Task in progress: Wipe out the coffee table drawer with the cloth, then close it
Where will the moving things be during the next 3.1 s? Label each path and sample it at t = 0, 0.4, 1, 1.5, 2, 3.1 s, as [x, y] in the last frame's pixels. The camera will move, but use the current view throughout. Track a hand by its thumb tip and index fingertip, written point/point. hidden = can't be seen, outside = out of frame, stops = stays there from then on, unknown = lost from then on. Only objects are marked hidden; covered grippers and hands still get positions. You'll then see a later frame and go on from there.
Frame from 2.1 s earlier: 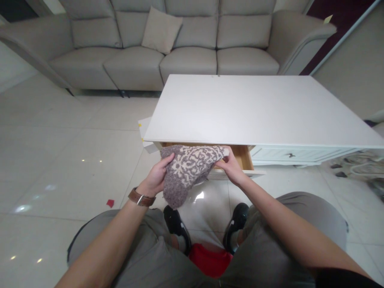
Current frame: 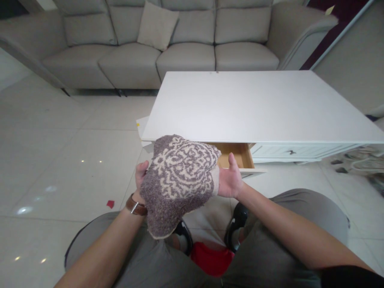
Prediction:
purple and cream patterned cloth: [180, 180] [191, 167] [200, 159] [199, 162] [208, 173] hidden
white drawer with wooden interior: [222, 158] [222, 158] [222, 158] [222, 158] [222, 158] [210, 164]
right hand: [226, 151]/[200, 161] [219, 166]/[211, 156] [216, 158]/[229, 134] [219, 157]/[220, 151] [221, 152]/[217, 155] [216, 167]/[216, 167]

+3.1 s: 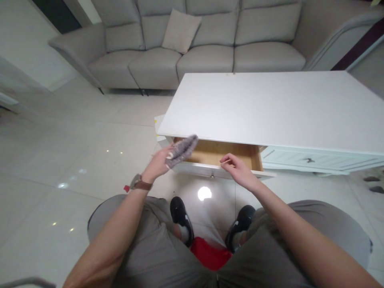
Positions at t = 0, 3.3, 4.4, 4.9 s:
purple and cream patterned cloth: hidden [204, 175] [241, 185] [176, 163]
right hand: [221, 164]/[222, 164] [225, 181]/[223, 179] [239, 156]/[237, 144] [237, 159]/[233, 158]

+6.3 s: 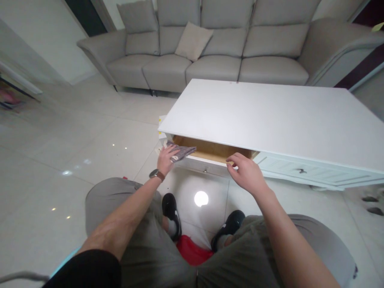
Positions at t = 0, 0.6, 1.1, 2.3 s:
purple and cream patterned cloth: [180, 152] [165, 159] [191, 160] [220, 165]
left hand: [176, 156]/[180, 150] [161, 158]/[161, 155] [197, 168]/[206, 161] [188, 163]/[186, 159]
right hand: [229, 163]/[226, 164] [220, 162]/[218, 164] [221, 162]/[220, 163] [221, 172]/[215, 158]

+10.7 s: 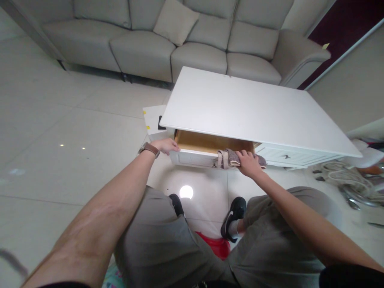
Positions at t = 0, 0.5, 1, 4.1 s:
purple and cream patterned cloth: [238, 160] [197, 155] [190, 155] [235, 164]
left hand: [182, 151]/[178, 153] [181, 138]/[180, 146] unknown
right hand: [235, 163]/[234, 155] [196, 155]/[191, 148] [192, 156]/[185, 147] [232, 163]/[232, 161]

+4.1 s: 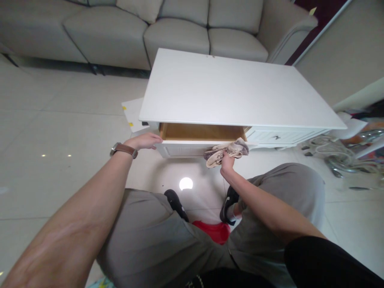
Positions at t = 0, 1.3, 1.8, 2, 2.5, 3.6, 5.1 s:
purple and cream patterned cloth: [226, 152] [203, 153] [211, 162] [216, 162] [219, 154] [215, 162] [189, 168]
left hand: [166, 143]/[164, 145] [166, 143]/[166, 144] [164, 142]/[166, 144] [164, 143]/[166, 144] [165, 142]/[166, 144] [166, 143]/[167, 145] [167, 135]/[166, 139]
right hand: [223, 151]/[224, 149] [203, 161]/[203, 158] [211, 163]/[215, 158] [218, 163]/[220, 160] [217, 150]/[229, 149] [215, 161]/[220, 156] [201, 160]/[194, 161]

